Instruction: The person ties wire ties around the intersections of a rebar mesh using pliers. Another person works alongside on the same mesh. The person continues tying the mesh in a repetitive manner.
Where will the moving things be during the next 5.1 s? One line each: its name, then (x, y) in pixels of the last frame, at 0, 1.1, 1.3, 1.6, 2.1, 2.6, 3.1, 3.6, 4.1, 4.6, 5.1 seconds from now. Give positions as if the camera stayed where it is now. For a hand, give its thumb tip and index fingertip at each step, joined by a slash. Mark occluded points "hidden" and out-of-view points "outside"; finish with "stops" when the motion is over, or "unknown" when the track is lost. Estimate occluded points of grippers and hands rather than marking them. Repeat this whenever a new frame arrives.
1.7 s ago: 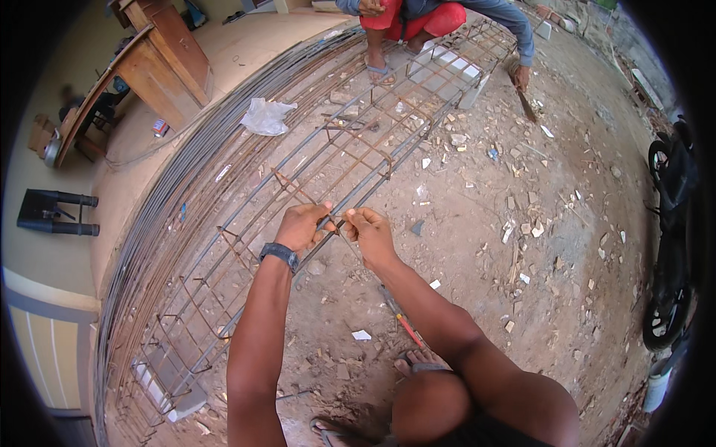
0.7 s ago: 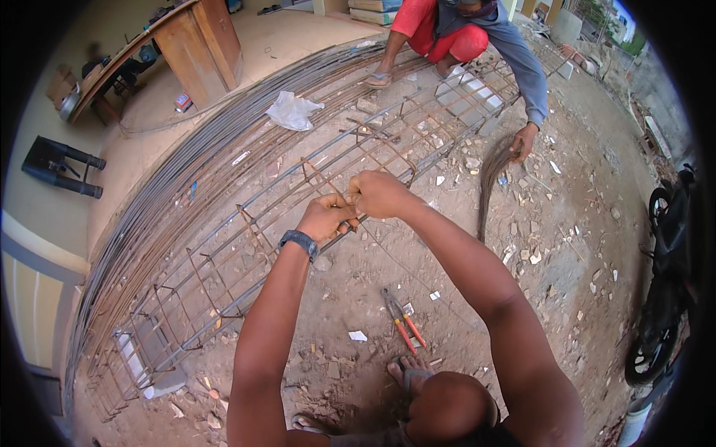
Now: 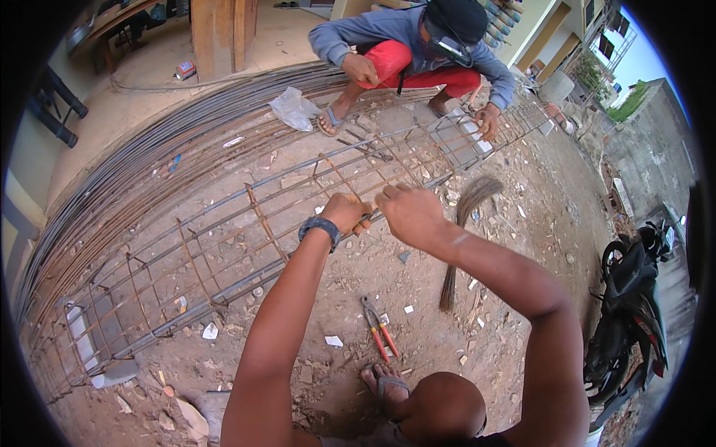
orange-handled pliers: (378, 327) (373, 326) (393, 322) (433, 265) (423, 202) (410, 215) (405, 254) (419, 217) (393, 190) (380, 200) (412, 229)
thin tie wire: (376, 210) (370, 225) (374, 219) (376, 216) (373, 214) (367, 216) (368, 220) (381, 220) stops
right hand: (392, 211)/(390, 205) (374, 345)/(388, 331) (388, 333)/(394, 336) (437, 275)/(429, 258) (442, 207)/(414, 185) (429, 227)/(435, 217) (406, 279)/(418, 263) (434, 229)/(448, 208) (428, 182)/(411, 167) (391, 178)/(377, 164) (429, 253)/(459, 248)

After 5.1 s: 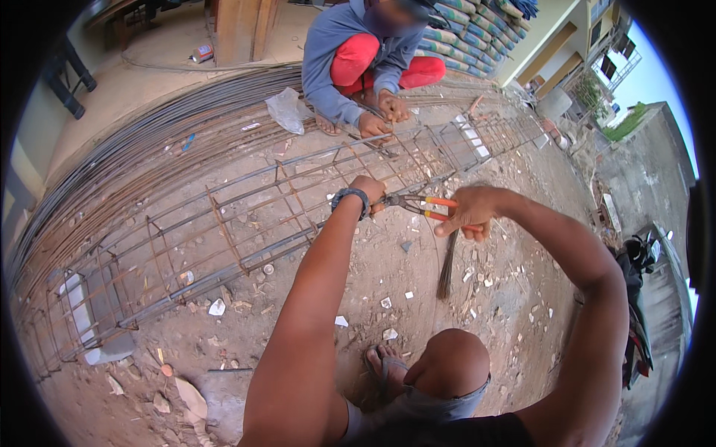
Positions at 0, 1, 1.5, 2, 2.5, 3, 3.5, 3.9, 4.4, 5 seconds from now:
orange-handled pliers: (426, 207) (419, 227) (416, 202) (402, 247) (430, 215) (414, 235) (431, 210) (425, 220) (403, 237) (381, 293)
thin tie wire: (387, 203) (366, 177) (291, 209) (299, 210) (272, 222) (265, 231) (232, 265) (240, 265) (263, 268) (268, 273)
left hand: (381, 186)/(379, 201) (363, 182)/(363, 181) (291, 211)/(290, 207) (298, 211)/(298, 207) (272, 224)/(272, 219) (265, 233)/(262, 229) (232, 268)/(229, 259) (239, 267)/(238, 260) (262, 272)/(264, 262) (267, 277)/(267, 267)
right hand: (439, 229)/(464, 227) (442, 252)/(454, 236) (436, 199)/(450, 191) (410, 251)/(418, 270) (454, 221)/(460, 218) (417, 250)/(421, 265) (451, 223)/(456, 204) (426, 228)/(440, 227) (407, 262)/(420, 252) (396, 296)/(392, 295)

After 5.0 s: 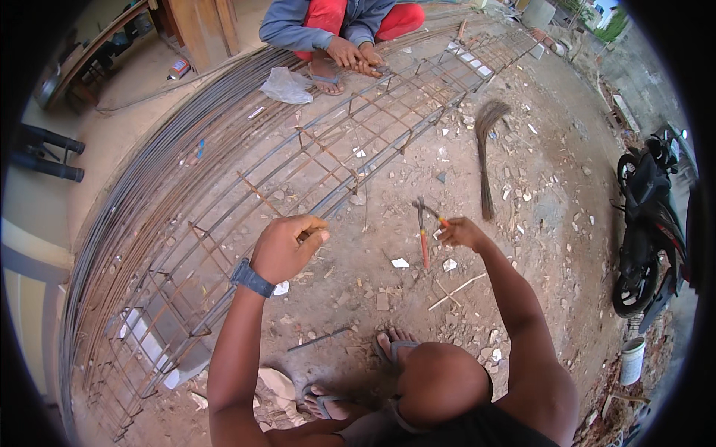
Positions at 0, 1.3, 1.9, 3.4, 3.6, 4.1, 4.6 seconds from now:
orange-handled pliers: (431, 227) (437, 244) stops
thin tie wire: (324, 232) (347, 196) (344, 190) (359, 194) (361, 194) (373, 218) (364, 208)
left hand: (325, 237)/(322, 228) (336, 190)/(328, 196) (336, 176)/(329, 177) (348, 184)/(342, 186) (353, 185)/(342, 187) (355, 178)/(344, 190) (353, 178)/(341, 193)
right hand: (444, 228)/(440, 229) (364, 205)/(356, 204) (349, 198)/(344, 204) (366, 178)/(361, 177) (366, 183)/(361, 185) (348, 184)/(348, 190) (347, 180)/(348, 189)

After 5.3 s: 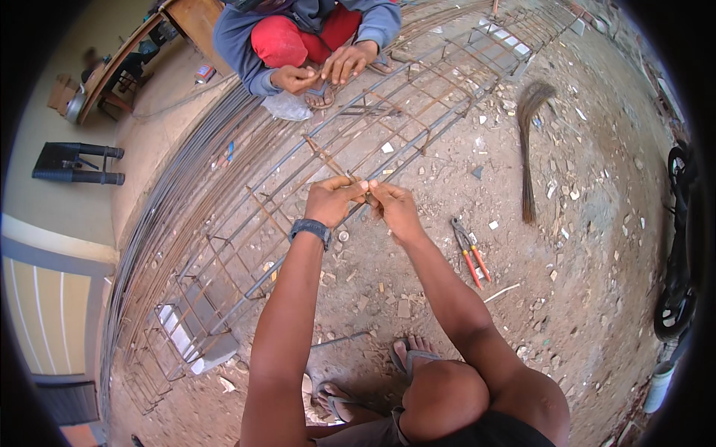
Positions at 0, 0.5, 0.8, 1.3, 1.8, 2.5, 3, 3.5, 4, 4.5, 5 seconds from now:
orange-handled pliers: (470, 250) (470, 250) (470, 250) (470, 250) (470, 250) (463, 245) (450, 245) (412, 235) (410, 228) (418, 223) (431, 172)
thin tie wire: (378, 212) (412, 235) (374, 192) (452, 239) (458, 219) (391, 222) (392, 218) (391, 216) (389, 215) (386, 218) (399, 220)
left hand: (366, 183)/(358, 188) (369, 184)/(362, 187) (370, 184)/(368, 186) (380, 176)/(374, 187) (374, 176)/(373, 187) (366, 177)/(364, 187) (370, 180)/(366, 190) (374, 176)/(370, 186) stops
right hand: (372, 186)/(369, 198) (351, 161)/(360, 162) (376, 187)/(378, 186) (382, 193)/(385, 180) (381, 186)/(390, 183) (455, 264)/(475, 245) (457, 257)/(447, 248) (435, 255)/(411, 229) (430, 242)/(412, 219) (426, 264)/(424, 254) (458, 173)/(454, 158)

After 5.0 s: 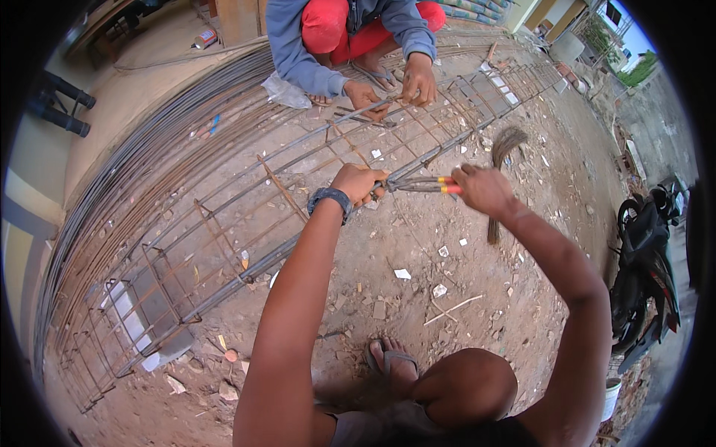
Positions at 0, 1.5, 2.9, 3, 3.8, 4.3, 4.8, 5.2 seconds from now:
orange-handled pliers: (436, 184) (422, 227) (411, 233) (413, 240) (393, 306) stops
thin tie wire: (403, 221) (394, 216) (399, 221) (443, 237) (367, 276) (327, 227) (341, 255) (322, 245)
left hand: (387, 174)/(380, 188) (392, 171)/(377, 187) (323, 294)/(316, 281) (338, 287)/(328, 277) (334, 256)/(349, 258) (337, 222)/(347, 228) (330, 227)/(327, 225) (318, 236)/(313, 229)
right hand: (459, 190)/(458, 177) (430, 240)/(428, 265) (418, 252)/(410, 256) (423, 265)/(407, 276) (375, 285)/(378, 271) (317, 217)/(327, 213) (310, 200)/(318, 195) (317, 217)/(317, 213)

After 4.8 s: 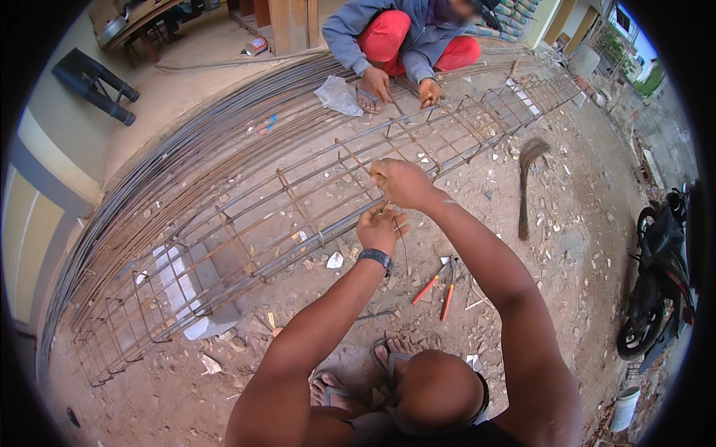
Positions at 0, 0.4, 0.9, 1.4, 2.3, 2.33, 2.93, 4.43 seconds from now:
thin tie wire: (399, 230) (386, 218) (383, 228) (380, 233) (384, 201) (383, 201) (386, 204) (407, 214)
left hand: (390, 205)/(386, 205) (381, 212)/(375, 207) (372, 195)/(378, 211) (374, 193)/(376, 209) (384, 195)/(389, 203) (384, 196)/(389, 203) (373, 194)/(388, 201) (384, 201)/(381, 199)
right hand: (376, 180)/(382, 176) (385, 191)/(385, 188) (394, 205)/(390, 207) (376, 198)/(373, 200) (380, 192)/(382, 189) (382, 192)/(384, 188) (398, 210)/(396, 198) (432, 203)/(433, 218)

